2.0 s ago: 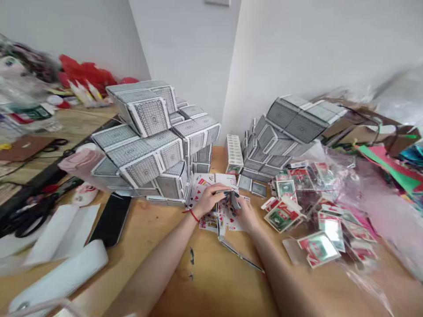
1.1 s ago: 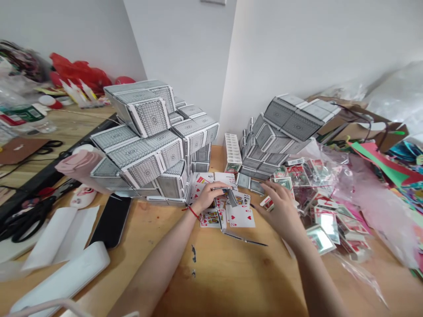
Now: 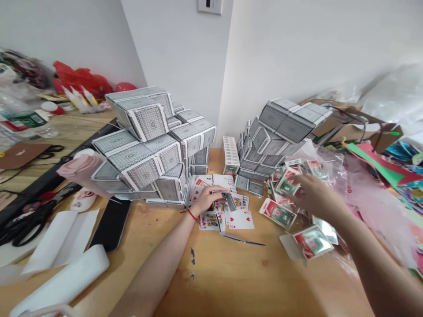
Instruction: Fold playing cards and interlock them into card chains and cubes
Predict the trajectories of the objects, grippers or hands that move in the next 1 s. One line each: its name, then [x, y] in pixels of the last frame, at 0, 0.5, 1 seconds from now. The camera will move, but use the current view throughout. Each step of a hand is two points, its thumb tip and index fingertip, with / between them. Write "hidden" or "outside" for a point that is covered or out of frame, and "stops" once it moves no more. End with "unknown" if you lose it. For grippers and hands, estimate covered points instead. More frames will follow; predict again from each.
red and green card box with open flap: [313, 241] [305, 252] [301, 251]
red and green card box: [288, 182] [284, 188] [280, 183]
red and green card box: [327, 229] [327, 229] [327, 220]
right hand: [286, 193]/[288, 183] [277, 216]/[278, 208] [281, 219]/[276, 201]

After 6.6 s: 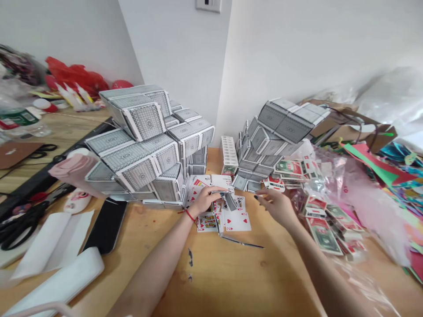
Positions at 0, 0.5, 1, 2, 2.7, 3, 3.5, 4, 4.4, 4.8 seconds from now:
red hearts playing card: [239, 222] [239, 222] [239, 222] [233, 205] [226, 205] [225, 206] [226, 207] [228, 208] [227, 210] [226, 205]
folded grey-backed card: [253, 187] [240, 186] [243, 186] [247, 194] stops
left hand: [222, 195]/[229, 193] [222, 192]/[230, 192] [215, 190]/[224, 181] [207, 185]/[219, 185] unknown
right hand: [258, 197]/[257, 195] [239, 192]/[244, 180] [243, 195]/[246, 188] [238, 206]/[234, 203] [233, 210]/[228, 205] [233, 212]/[228, 209] [233, 214]/[228, 208] [233, 211]/[231, 214] [229, 208]/[227, 210] [233, 211]/[228, 207]

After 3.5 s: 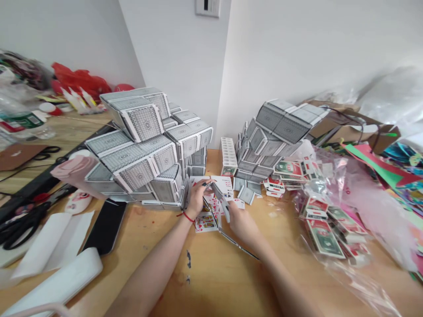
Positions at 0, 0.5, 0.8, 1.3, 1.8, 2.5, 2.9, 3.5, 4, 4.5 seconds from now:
interlocked playing card chain: [219, 230] [220, 230] [220, 231] [221, 230] [219, 231] [222, 220] [224, 221] [225, 221] [211, 246] [227, 224]
red hearts playing card: [225, 209] [227, 209] [226, 211] [225, 207] [223, 203] [223, 197] [223, 197] [224, 196] [228, 198] [227, 182]
left hand: [206, 185]/[215, 184] [208, 186]/[217, 186] [208, 186]/[217, 185] [208, 186]/[216, 183] [209, 188]/[218, 185] [208, 184]/[216, 181] [210, 186]/[220, 186] [212, 188]/[221, 186] [217, 199]/[223, 194] [222, 196]/[220, 193]
right hand: [232, 215]/[227, 210] [233, 212]/[230, 216] [229, 209]/[226, 212] [232, 212]/[228, 208] [231, 210]/[226, 207] [231, 208]/[228, 210] [231, 204]/[228, 211] [233, 203]/[226, 202] [239, 196]/[240, 202] [226, 192]/[230, 198]

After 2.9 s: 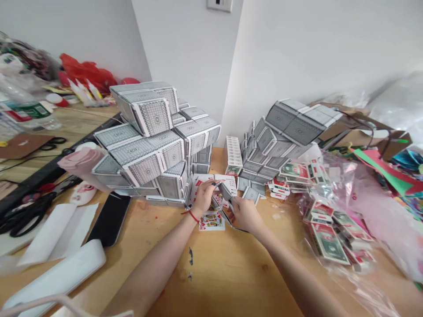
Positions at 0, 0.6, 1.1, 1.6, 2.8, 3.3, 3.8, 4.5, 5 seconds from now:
interlocked playing card chain: [227, 220] [228, 220] [214, 245] [230, 223] [224, 244] [226, 247] [225, 248] [220, 243] [220, 245]
red hearts playing card: [228, 196] [229, 195] [233, 197] [232, 182] [228, 181] [227, 187] [226, 193] hidden hidden
folded grey-backed card: [251, 195] [251, 195] [251, 195] [251, 195] [251, 195] [251, 195] [251, 195] [251, 195] [260, 199]
left hand: [215, 185]/[224, 184] [217, 187]/[225, 185] [221, 197]/[227, 193] [226, 195]/[224, 192] [221, 193]/[219, 196] [221, 193]/[220, 196] [222, 193]/[223, 195] [223, 187]/[225, 183] [220, 185]/[226, 189]
right hand: [234, 203]/[231, 210] [236, 203]/[229, 202] [243, 196]/[244, 202] [230, 191]/[234, 197] [233, 193]/[228, 184] [233, 192]/[227, 190] [232, 194]/[226, 196] [240, 192]/[238, 191] [255, 197]/[261, 190]

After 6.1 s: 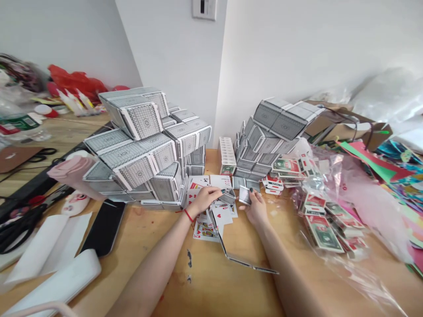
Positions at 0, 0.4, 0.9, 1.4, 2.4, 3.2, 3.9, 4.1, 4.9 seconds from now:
interlocked playing card chain: [223, 249] [214, 250] [182, 240] [183, 240] [185, 239] [186, 239] [188, 238] [188, 238] [195, 238]
folded grey-backed card: [245, 195] [239, 189] [232, 190] [232, 191] [232, 193] [231, 194] [231, 192] [231, 192] [237, 190]
left hand: [222, 193]/[217, 201] [219, 191]/[215, 199] [218, 190]/[216, 199] [217, 190]/[219, 199] [216, 192]/[219, 200] [219, 194]/[220, 201] [218, 191]/[218, 199] [218, 191]/[217, 199] [215, 192]/[220, 184]
right hand: [249, 191]/[249, 191] [244, 194]/[247, 184] [235, 191]/[234, 179] [235, 191]/[235, 180] [236, 191]/[235, 181] [235, 192]/[236, 185] [229, 207]/[232, 184] [228, 209]/[232, 185] [230, 195]/[244, 190]

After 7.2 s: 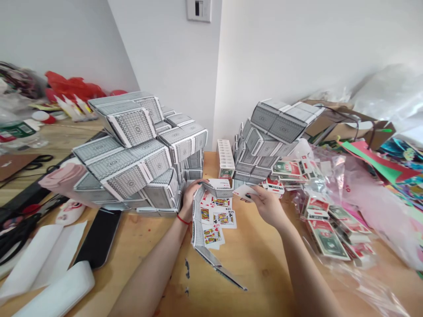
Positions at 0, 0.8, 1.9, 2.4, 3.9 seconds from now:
interlocked playing card chain: [198, 236] [197, 235] [210, 240] [214, 240] [222, 235]
red hearts playing card: [245, 192] [241, 196] [218, 205] [216, 209] [214, 204]
left hand: [202, 185]/[206, 183] [202, 186]/[206, 183] [211, 194]/[212, 190] [210, 193]/[213, 192] [208, 191]/[209, 188]
right hand: [251, 196]/[244, 195] [248, 199]/[241, 200] [237, 213]/[222, 207] [233, 214]/[219, 212] [229, 206]/[223, 207]

